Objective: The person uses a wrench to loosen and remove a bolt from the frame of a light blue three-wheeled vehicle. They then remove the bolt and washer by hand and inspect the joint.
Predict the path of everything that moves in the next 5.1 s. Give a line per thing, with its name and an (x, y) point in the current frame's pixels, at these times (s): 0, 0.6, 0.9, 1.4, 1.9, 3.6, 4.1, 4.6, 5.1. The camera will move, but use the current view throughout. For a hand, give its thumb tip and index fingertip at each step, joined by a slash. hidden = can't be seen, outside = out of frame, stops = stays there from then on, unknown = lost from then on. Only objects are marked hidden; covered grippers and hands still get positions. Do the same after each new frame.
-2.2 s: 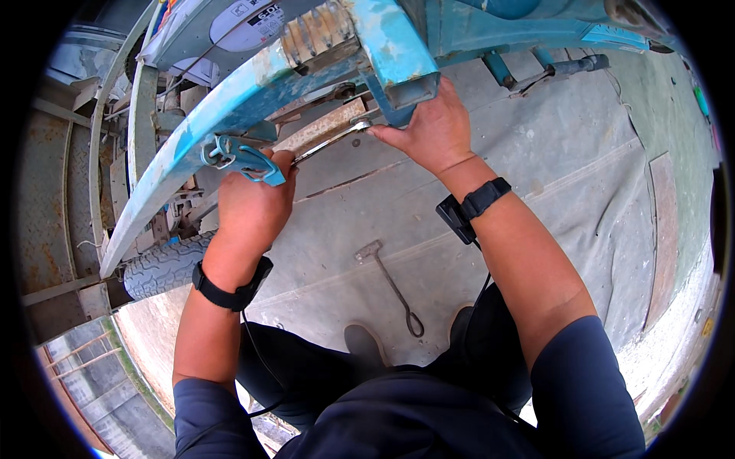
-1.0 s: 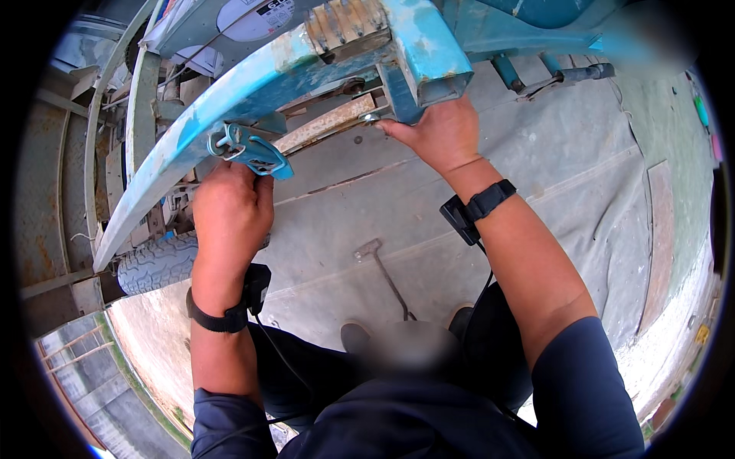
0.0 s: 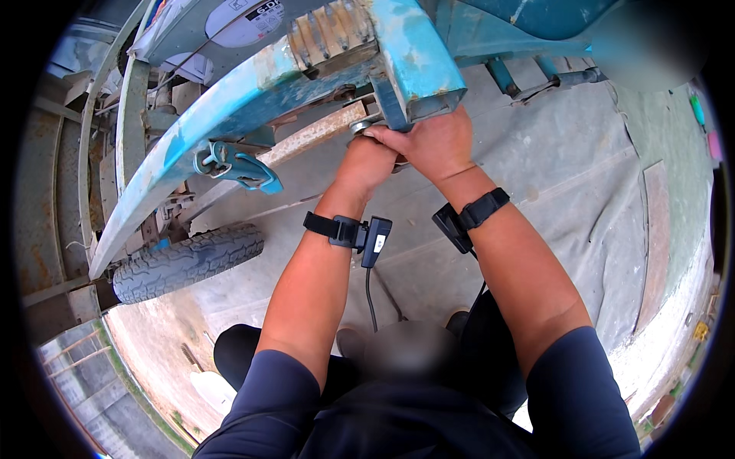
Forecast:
shiny silver combination wrench: (365, 131) (362, 134) (364, 135) (364, 137) (356, 156) (326, 139) (343, 146) (363, 132) (364, 130)
left hand: (395, 138)/(401, 143) (392, 132)/(397, 138) (392, 132)/(392, 137) (394, 138)/(395, 139) (360, 160)/(361, 150) (323, 148)/(313, 143) (341, 160)/(334, 158) (382, 147)/(378, 149) (392, 144)/(394, 143)

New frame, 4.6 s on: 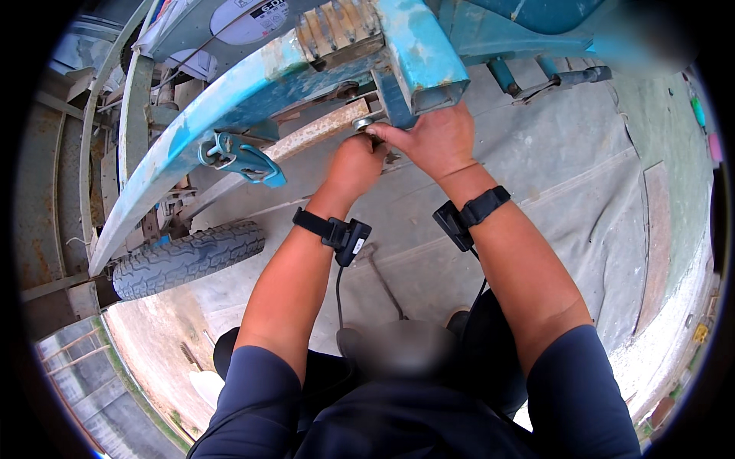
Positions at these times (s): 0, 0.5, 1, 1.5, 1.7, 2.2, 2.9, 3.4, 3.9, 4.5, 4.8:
shiny silver combination wrench: (367, 131) (369, 129) (373, 128) (354, 143) (345, 151) (331, 151) (317, 156) (302, 153) (312, 156) (346, 145) (350, 137)
left hand: (386, 146)/(382, 147) (396, 143)/(399, 141) (400, 144)/(400, 139) (352, 157)/(346, 149) (340, 166)/(339, 152) (318, 171)/(319, 152) (286, 186)/(284, 173) (265, 177)/(255, 175) (285, 187)/(272, 188) (352, 150)/(345, 152) (357, 144)/(355, 146)

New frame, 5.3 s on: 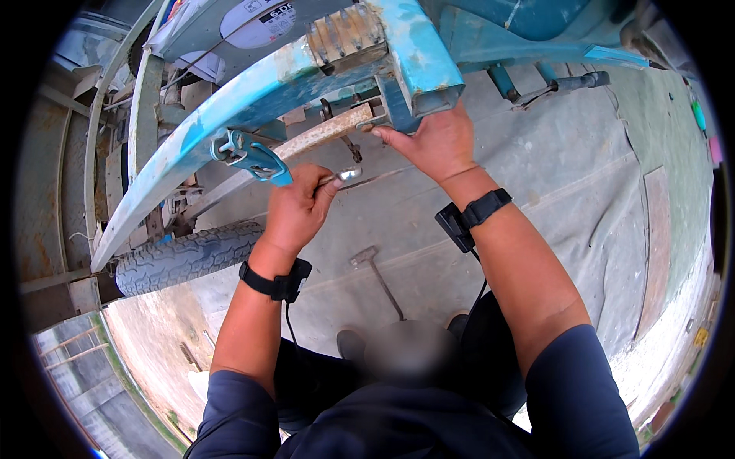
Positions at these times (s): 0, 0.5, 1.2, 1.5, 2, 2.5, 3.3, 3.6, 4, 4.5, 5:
shiny silver combination wrench: (331, 178) (395, 278) (389, 287) stops
rusty dark combination wrench: (343, 134) (343, 134) (344, 129) (352, 135) (374, 200) stops
left hand: (337, 179)/(327, 178) (395, 270)/(387, 266) (350, 129)/(347, 128) (351, 137)/(347, 130) (367, 171)/(361, 168) (296, 174)/(285, 150) (312, 153)/(299, 131) (367, 137)/(352, 86) (367, 132)/(355, 100) (350, 130)/(341, 100) (379, 284)/(375, 274)

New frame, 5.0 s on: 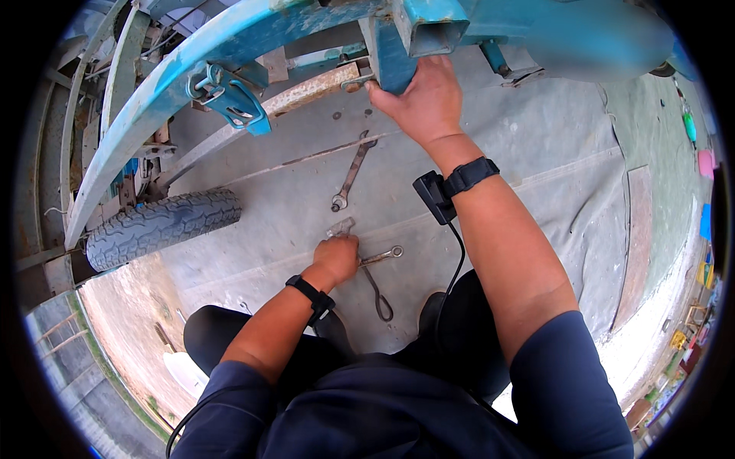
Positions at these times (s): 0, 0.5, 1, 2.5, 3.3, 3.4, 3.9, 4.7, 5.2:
left hand: (355, 259)/(351, 248) (331, 221)/(327, 211) (338, 218)/(333, 207) (315, 58)/(311, 45) (339, 36)/(345, 53) (340, 38)/(348, 49) (344, 38)/(348, 47) (339, 41)/(343, 48) (345, 44)/(342, 52)

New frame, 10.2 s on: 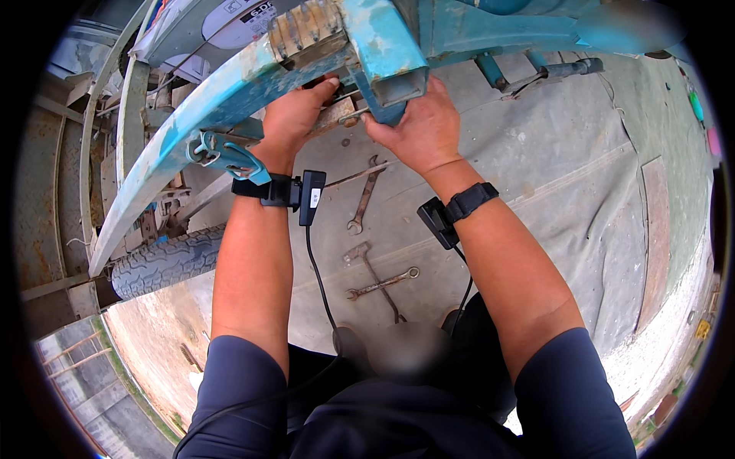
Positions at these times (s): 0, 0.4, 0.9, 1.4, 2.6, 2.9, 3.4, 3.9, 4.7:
left hand: (331, 76)/(334, 79) (329, 77)/(338, 80) (330, 78)/(338, 82) (346, 71)/(349, 81) (336, 81)/(349, 82) (333, 82)/(346, 82) (330, 92)/(345, 79) (334, 95)/(348, 77) (333, 91)/(352, 76)

